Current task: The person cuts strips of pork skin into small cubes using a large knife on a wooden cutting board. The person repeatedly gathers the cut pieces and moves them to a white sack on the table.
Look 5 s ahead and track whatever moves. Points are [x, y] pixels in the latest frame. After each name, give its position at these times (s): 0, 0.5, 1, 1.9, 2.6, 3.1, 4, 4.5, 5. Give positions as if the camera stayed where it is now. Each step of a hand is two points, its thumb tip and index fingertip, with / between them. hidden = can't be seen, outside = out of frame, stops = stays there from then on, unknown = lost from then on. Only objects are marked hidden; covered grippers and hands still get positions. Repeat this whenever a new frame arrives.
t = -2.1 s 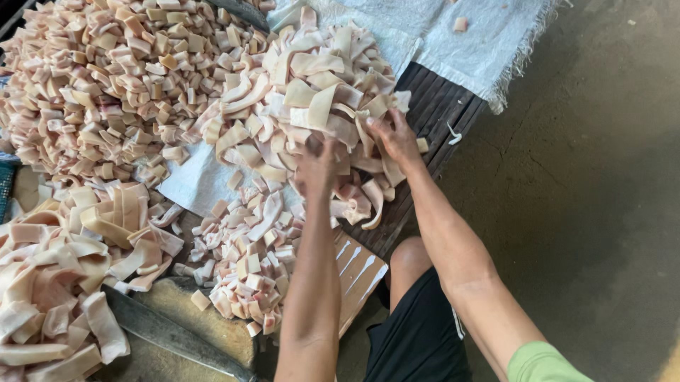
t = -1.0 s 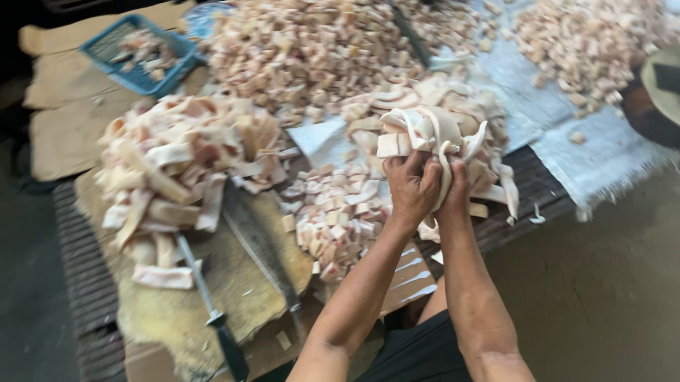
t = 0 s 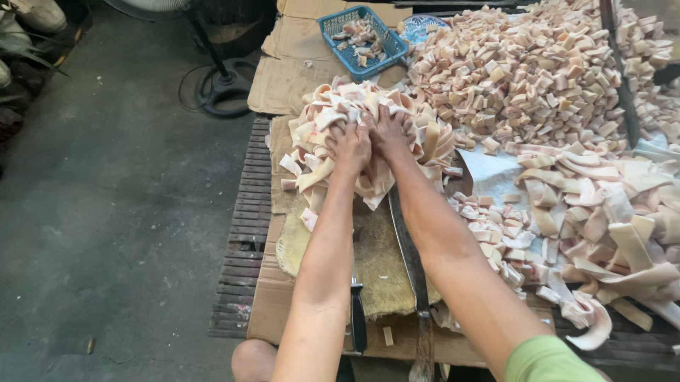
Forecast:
bunch of pork skin strips: [359, 117] [382, 106] hidden hidden hidden hidden hidden hidden hidden
bunch of pork skin strips: hidden hidden [609, 259] [661, 246] [614, 158] [362, 99] [380, 101] hidden hidden
bunch of pork skin strips: hidden hidden hidden hidden hidden hidden hidden [585, 197] [577, 185]
left hand: [364, 125]/[353, 118] [467, 153]/[466, 132] [557, 273]/[578, 254] [658, 255]/[643, 244] [646, 180]/[638, 163] [359, 93]/[354, 84] [515, 148]/[517, 118] [562, 207]/[526, 170] [556, 174]/[548, 175]
right hand: [364, 128]/[364, 114] [556, 203]/[558, 192] [553, 283]/[581, 268] [667, 267]/[653, 254] [629, 193]/[620, 166] [369, 105]/[373, 87] [554, 213]/[565, 201] [620, 259]/[631, 251] [563, 198]/[593, 183]

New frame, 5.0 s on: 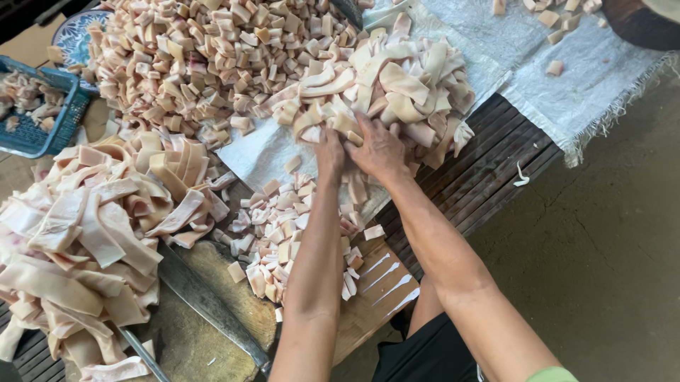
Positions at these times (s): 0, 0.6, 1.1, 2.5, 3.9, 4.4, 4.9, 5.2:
bunch of pork skin strips: [356, 119] [387, 151] [53, 254] outside hidden hidden hidden hidden
bunch of pork skin strips: hidden hidden hidden [240, 190] [323, 94] [343, 95] [360, 105] [304, 86]
left hand: [329, 125]/[333, 124] [387, 178]/[387, 169] [45, 321]/[44, 301] outside/[66, 381] [318, 131]/[280, 94] [321, 93]/[322, 93] [335, 111]/[332, 103] [241, 113]/[233, 90]
right hand: [346, 149]/[357, 114] [412, 172]/[401, 171] [148, 241]/[130, 255] outside [320, 151]/[342, 101] [319, 132]/[336, 95] [357, 128]/[366, 105] [304, 120]/[288, 90]

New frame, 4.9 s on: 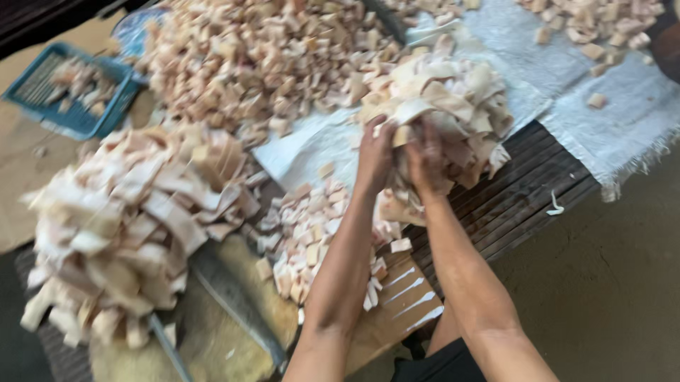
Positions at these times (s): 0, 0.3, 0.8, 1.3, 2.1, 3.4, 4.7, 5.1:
bunch of pork skin strips: [409, 119] [367, 96] [15, 190] [97, 217] hidden hidden hidden hidden
bunch of pork skin strips: hidden hidden hidden hidden hidden [415, 157] outside outside
left hand: [391, 122]/[388, 114] [329, 114]/[319, 93] outside [61, 311]/[82, 299] [69, 289]/[65, 275] [411, 161]/[412, 152] outside/[84, 361] outside
right hand: [409, 140]/[419, 120] [377, 127]/[365, 98] outside [66, 319]/[59, 306] [307, 242]/[310, 227] [423, 166]/[431, 160] [109, 378]/[117, 368] outside/[261, 369]

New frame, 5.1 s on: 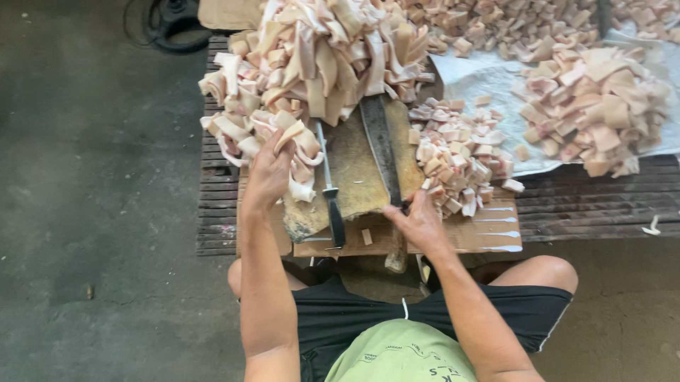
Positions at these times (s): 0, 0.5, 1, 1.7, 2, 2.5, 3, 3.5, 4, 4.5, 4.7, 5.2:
large knife with wooden handle: [390, 178] [427, 202] [442, 202] [424, 195] [453, 179] [457, 177] [454, 176] [446, 179] [419, 188] [406, 230] [432, 211] [461, 199]
single strip of pork skin: [289, 135] [377, 199] [394, 192] [388, 198] [385, 195] [385, 192] [385, 193] [388, 191] [388, 193] [388, 193] hidden hidden
left hand: [295, 144]/[294, 129] [385, 181]/[379, 174] [392, 198]/[394, 178] [366, 213]/[362, 200] [366, 209]/[362, 199] [371, 208]/[366, 200] [379, 206]/[374, 197] [383, 203]/[376, 196] [365, 203]/[358, 193] [297, 158]/[283, 151] [315, 153]/[289, 148] [307, 145]/[281, 140]
right hand: [383, 207]/[406, 196] [436, 244]/[436, 232] [446, 241]/[451, 224] [443, 249]/[442, 218] [460, 244]/[473, 219] [460, 243]/[477, 222] [453, 242]/[472, 219] [450, 244]/[468, 221] [438, 254]/[447, 229] [436, 280]/[432, 248] [456, 264]/[458, 235] [470, 249]/[477, 224]

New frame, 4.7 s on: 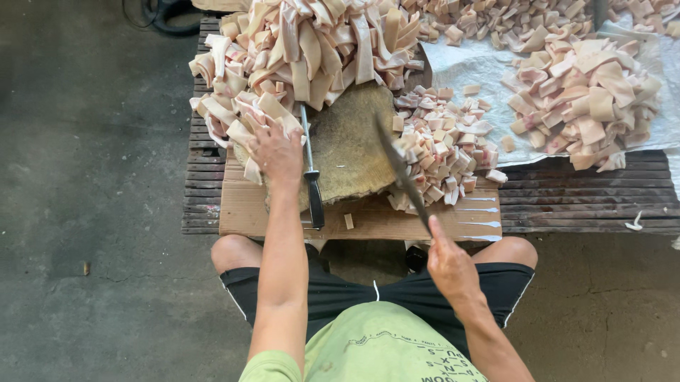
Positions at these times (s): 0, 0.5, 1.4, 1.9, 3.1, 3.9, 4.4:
large knife with wooden handle: [410, 191] [438, 178] [433, 182] [441, 154] [390, 180] [414, 160] [408, 167]
single strip of pork skin: [278, 112] [273, 108] [339, 113] [363, 173] stops
left hand: [296, 134]/[271, 129] [290, 127]/[263, 121] [327, 128]/[334, 124] [345, 182]/[336, 167] [348, 172]/[345, 169] [352, 173]/[346, 169] [354, 172]/[344, 170]
right hand: [434, 244]/[437, 216] [448, 229]/[455, 204] [438, 225]/[446, 198] [448, 226]/[462, 200] [414, 231]/[412, 201] [426, 229]/[439, 204] [422, 232]/[433, 206]

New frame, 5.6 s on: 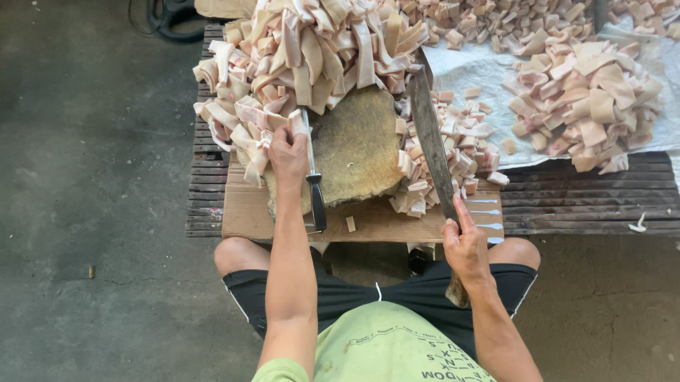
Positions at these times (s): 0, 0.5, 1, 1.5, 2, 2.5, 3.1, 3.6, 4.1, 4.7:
large knife with wooden handle: [439, 172] [419, 188] [398, 186] [393, 190] [433, 164] [437, 168] [400, 181] [393, 184] [394, 189] [421, 181]
single strip of pork skin: [297, 125] [374, 164] [368, 181] [362, 178] [371, 173] [388, 161] [364, 175] [365, 175] [377, 165] [377, 165]
left hand: [300, 132]/[299, 131] [374, 175]/[369, 161] [354, 198]/[350, 179] [354, 191]/[349, 177] [368, 192]/[360, 171] [389, 165]/[389, 156] [344, 184]/[351, 184] [344, 179]/[352, 178] [335, 166]/[341, 159] [276, 121]/[278, 101]
right hand: [450, 223]/[457, 197] [434, 232]/[438, 203] [422, 236]/[422, 207] [417, 241]/[414, 211] [442, 234]/[454, 212] [444, 223]/[453, 197] [420, 235]/[424, 205] [414, 232]/[413, 206] [415, 239]/[419, 209] [435, 226]/[441, 200]

